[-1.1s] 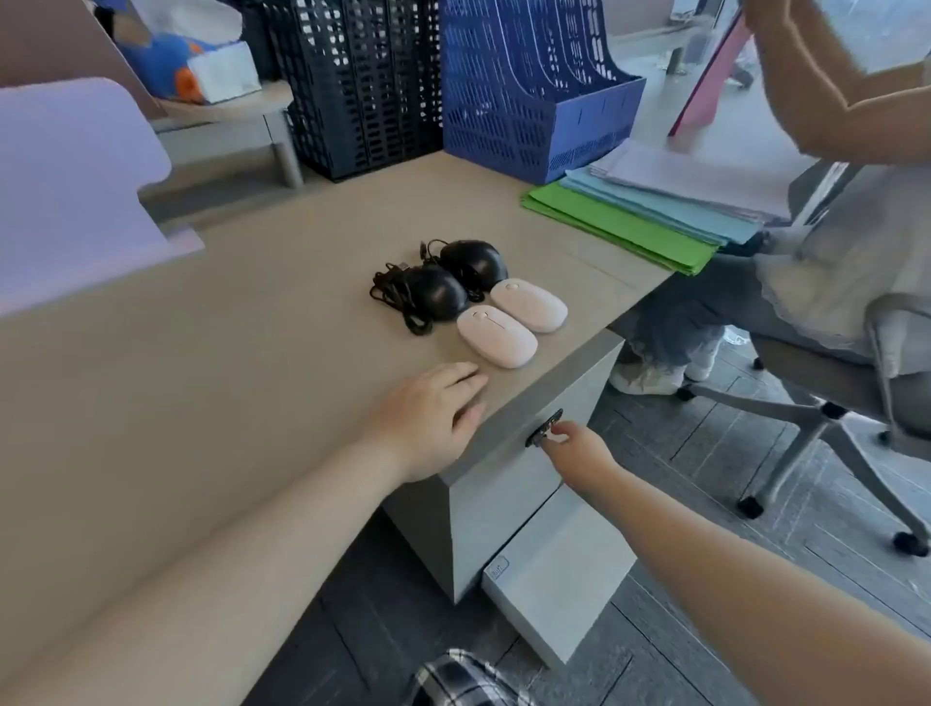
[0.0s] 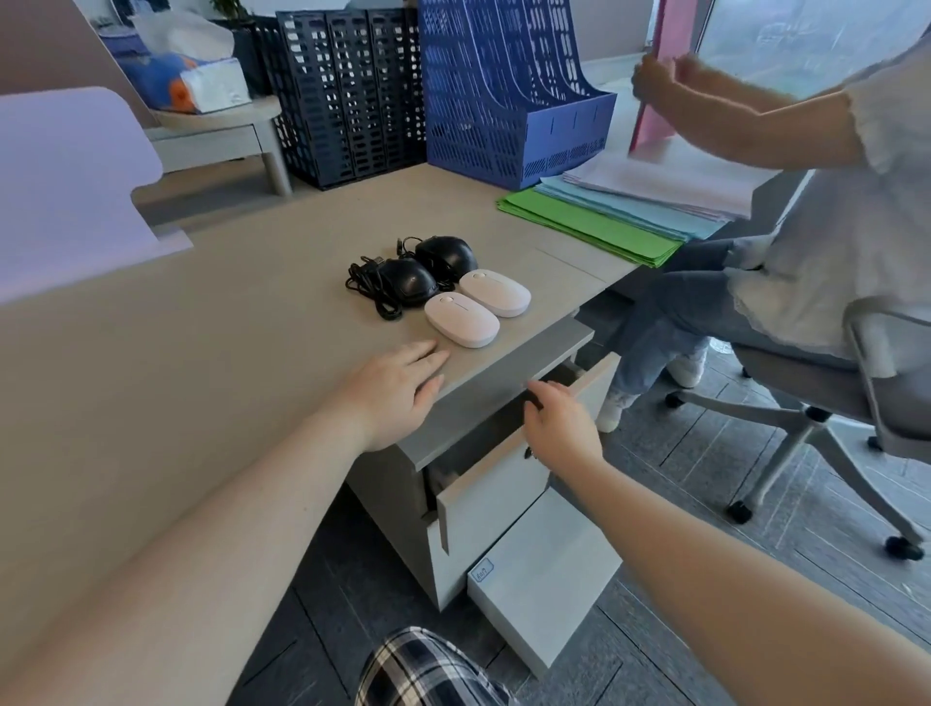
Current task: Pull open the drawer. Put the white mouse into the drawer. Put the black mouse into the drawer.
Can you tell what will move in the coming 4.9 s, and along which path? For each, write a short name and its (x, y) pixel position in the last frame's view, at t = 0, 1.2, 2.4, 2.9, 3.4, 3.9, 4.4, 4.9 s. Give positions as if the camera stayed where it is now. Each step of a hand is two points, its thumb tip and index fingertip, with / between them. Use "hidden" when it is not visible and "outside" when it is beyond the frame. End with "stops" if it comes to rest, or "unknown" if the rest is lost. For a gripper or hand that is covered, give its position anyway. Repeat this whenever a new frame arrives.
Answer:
wooden drawer with grey front: (527, 451) (603, 528) stops
white wireless mouse: (461, 319) (461, 319) (517, 346) (544, 463) (544, 486) (530, 475) stops
white wireless mouse: (495, 293) (495, 293) (575, 336) (579, 430) (557, 455) stops
left hand: (435, 374)/(443, 346) (442, 402)/(431, 379) (551, 374)/(497, 298) (576, 487)/(536, 415) (567, 508)/(527, 446) (561, 418)/(545, 409) (443, 314)/(400, 255) (429, 298)/(412, 258)
right hand: (534, 401)/(525, 398) (628, 507)/(651, 533) (563, 352)/(595, 316) (571, 442)/(589, 407) (551, 475)/(564, 437) (574, 412)/(571, 399) (466, 283)/(481, 247) (434, 274)/(436, 234)

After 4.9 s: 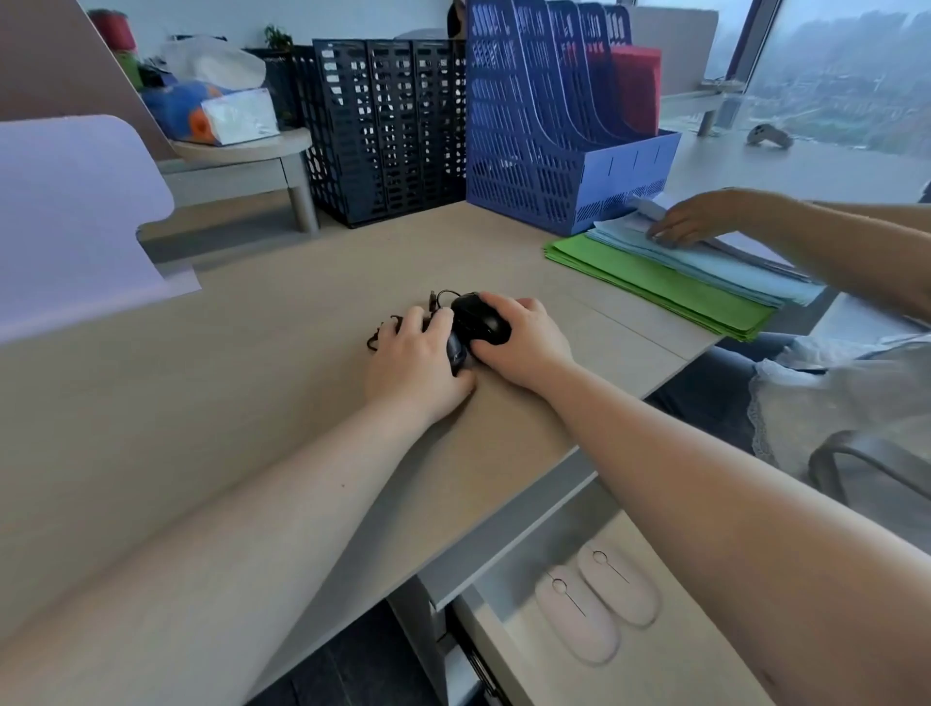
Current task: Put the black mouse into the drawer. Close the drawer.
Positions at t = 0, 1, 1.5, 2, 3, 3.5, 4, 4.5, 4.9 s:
wooden drawer with grey front: (640, 633) (640, 633) (640, 633) (640, 633) (640, 633) (674, 687) (658, 664) (592, 591) (567, 555)
black wired mouse: (439, 346) (643, 516) outside (642, 704) outside outside outside outside hidden
black wired mouse: (480, 320) (796, 532) outside (745, 698) outside outside outside outside hidden
left hand: (464, 370)/(446, 319) (620, 529)/(639, 449) outside/(686, 670) outside/(660, 664) (679, 649)/(650, 614) (566, 488)/(550, 423) (493, 443)/(458, 399) (496, 442)/(464, 392) (495, 412)/(472, 368)
right hand: (472, 340)/(476, 291) (734, 513)/(736, 448) (742, 687)/(718, 631) (702, 686)/(677, 607) (710, 611)/(699, 577) (874, 685)/(911, 626) (829, 626)/(876, 592) (710, 524)/(743, 513) (640, 505)/(646, 489)

